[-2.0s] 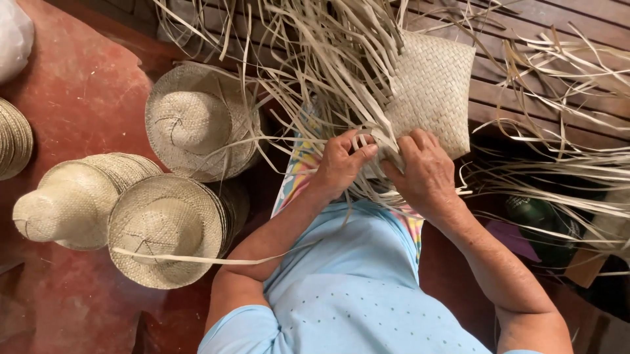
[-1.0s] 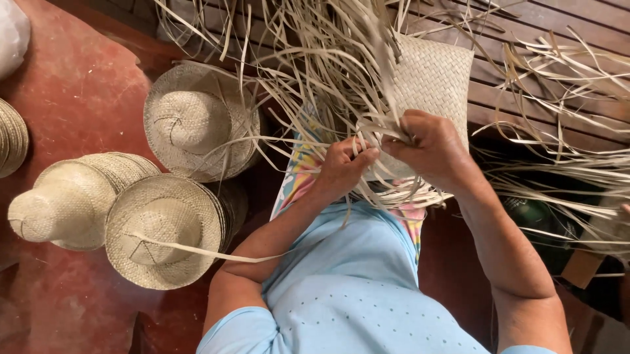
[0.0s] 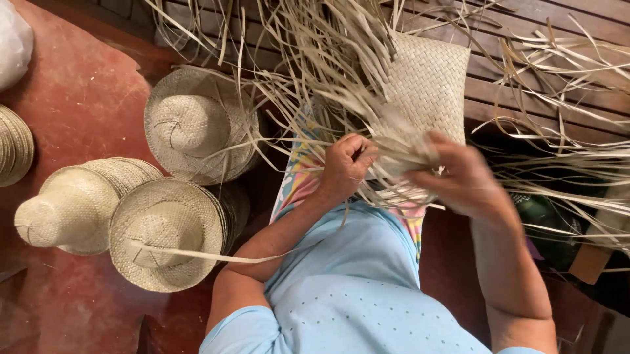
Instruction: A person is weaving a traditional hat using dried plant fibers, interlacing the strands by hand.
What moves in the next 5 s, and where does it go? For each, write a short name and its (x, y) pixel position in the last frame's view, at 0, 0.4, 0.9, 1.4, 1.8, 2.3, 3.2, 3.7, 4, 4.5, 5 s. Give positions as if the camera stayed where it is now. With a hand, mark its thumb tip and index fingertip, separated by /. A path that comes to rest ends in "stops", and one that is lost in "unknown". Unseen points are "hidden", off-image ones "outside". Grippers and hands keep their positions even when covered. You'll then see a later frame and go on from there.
left hand: (376, 149)/(369, 156) (381, 147)/(371, 156) (360, 128)/(370, 128) (290, 46)/(295, 56) (364, 152)/(339, 154) (354, 143)/(349, 151) (368, 147)/(361, 145) (375, 145)/(368, 138) (373, 142)/(368, 139) (351, 142)/(344, 152) (332, 200)/(341, 188)
right hand: (407, 181)/(420, 181) (386, 248)/(388, 223) (410, 194)/(404, 201) (401, 217)/(416, 214) (450, 175)/(447, 170) (397, 158)/(397, 151) (372, 149)/(366, 127) (376, 148)/(368, 129) (375, 147)/(369, 135) (333, 201)/(334, 204) (322, 226)/(326, 229)

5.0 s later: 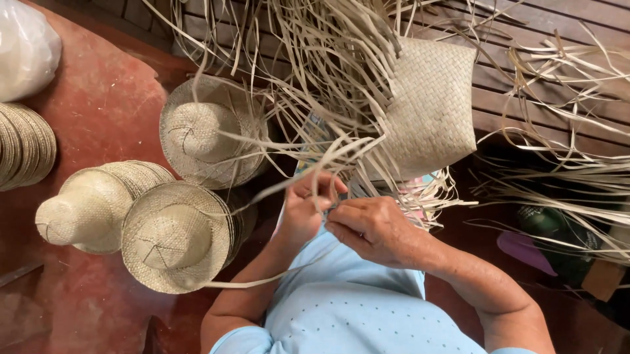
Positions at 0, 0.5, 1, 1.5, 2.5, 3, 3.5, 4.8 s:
left hand: (337, 201)/(347, 189) (324, 169)/(316, 181) (299, 175)/(286, 176) (355, 149)/(352, 154) (363, 154)/(364, 161) (362, 154)/(360, 154) (365, 152)/(365, 157) (373, 159)/(369, 157)
right hand: (328, 224)/(331, 228) (331, 213)/(344, 221) (358, 192)/(348, 168) (399, 154)/(396, 144) (361, 154)/(360, 149) (363, 150)/(360, 150) (368, 173)/(367, 167) (384, 159)/(368, 154)

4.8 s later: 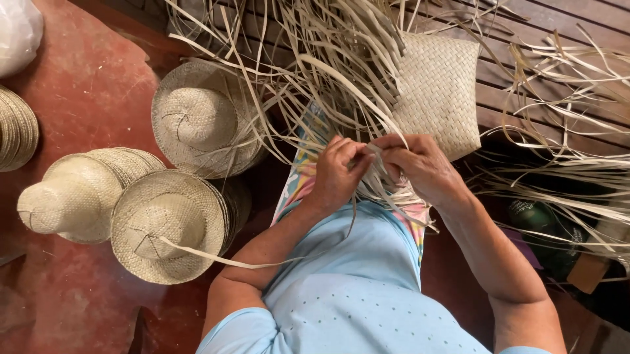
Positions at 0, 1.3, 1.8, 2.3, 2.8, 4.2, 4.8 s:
left hand: (374, 154)/(370, 152) (379, 151)/(367, 161) (381, 148)/(369, 159) (384, 148)/(376, 157) (385, 149)/(374, 165) (385, 142)/(380, 151) (381, 143)/(380, 151)
right hand: (386, 154)/(369, 149) (388, 185)/(397, 181) (388, 173)/(404, 165) (390, 145)/(394, 161) (385, 135)/(401, 151) (402, 160)/(410, 180) (398, 132)/(408, 143)

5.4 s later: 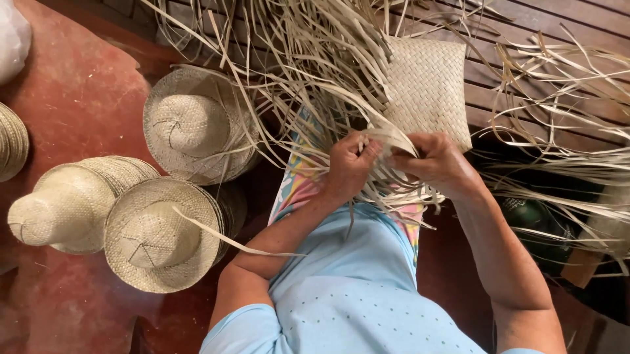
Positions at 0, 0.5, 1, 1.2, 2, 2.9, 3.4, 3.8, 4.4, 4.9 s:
left hand: (378, 138)/(374, 148) (370, 138)/(367, 139) (378, 143)/(373, 147) (353, 105)/(353, 114) (378, 147)/(376, 154) (360, 139)/(354, 147) (319, 155)/(340, 172) (137, 162)/(88, 167) (362, 156)/(344, 165) (356, 157)/(353, 161)
right hand: (388, 167)/(392, 166) (428, 171)/(453, 137) (398, 198)/(405, 187) (408, 201)/(404, 200) (390, 208)/(398, 198) (360, 166)/(356, 158) (342, 201)/(337, 198) (350, 188)/(348, 184) (385, 167)/(387, 168) (384, 168)/(387, 165)

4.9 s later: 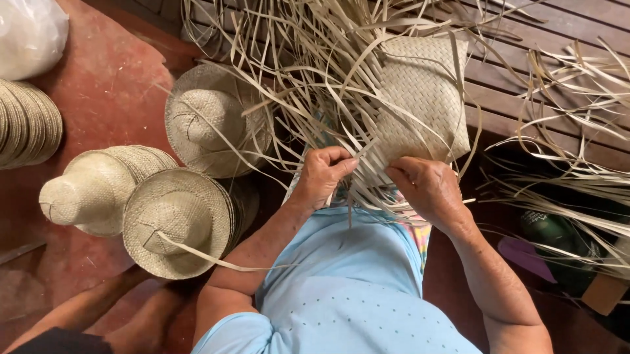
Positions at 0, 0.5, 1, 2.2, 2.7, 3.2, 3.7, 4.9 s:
left hand: (360, 160)/(357, 163) (359, 156)/(360, 161) (360, 161)/(363, 157) (368, 154)/(370, 154) (374, 161)/(369, 161) (373, 154)/(367, 166) (371, 151)/(366, 166) (382, 154)/(372, 167)
right hand: (389, 173)/(392, 170) (357, 155)/(357, 150) (360, 151)/(360, 154) (387, 177)/(406, 186) (379, 155)/(364, 155) (366, 150)/(373, 148) (376, 160)/(376, 148) (380, 175)/(407, 187)

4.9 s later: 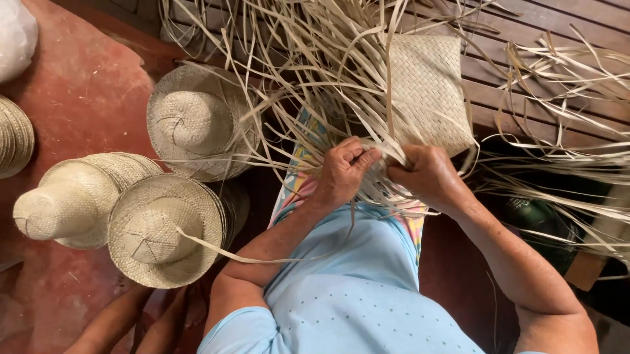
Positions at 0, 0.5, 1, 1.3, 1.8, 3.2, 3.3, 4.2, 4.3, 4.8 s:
left hand: (379, 150)/(369, 164) (382, 152)/(372, 158) (369, 142)/(368, 157) (383, 145)/(378, 157) (380, 144)/(378, 153) (381, 142)/(374, 153) (382, 142)/(370, 154) (383, 141)/(373, 150) (382, 142)/(373, 149) (304, 54)/(298, 64)
right hand: (377, 172)/(405, 182) (393, 137)/(376, 122) (388, 161)/(398, 166) (403, 165)/(418, 163) (395, 164)/(406, 181) (486, 159)/(504, 132) (480, 188)/(521, 143) (422, 212)/(426, 194) (399, 201)/(414, 177) (407, 195)/(412, 202)

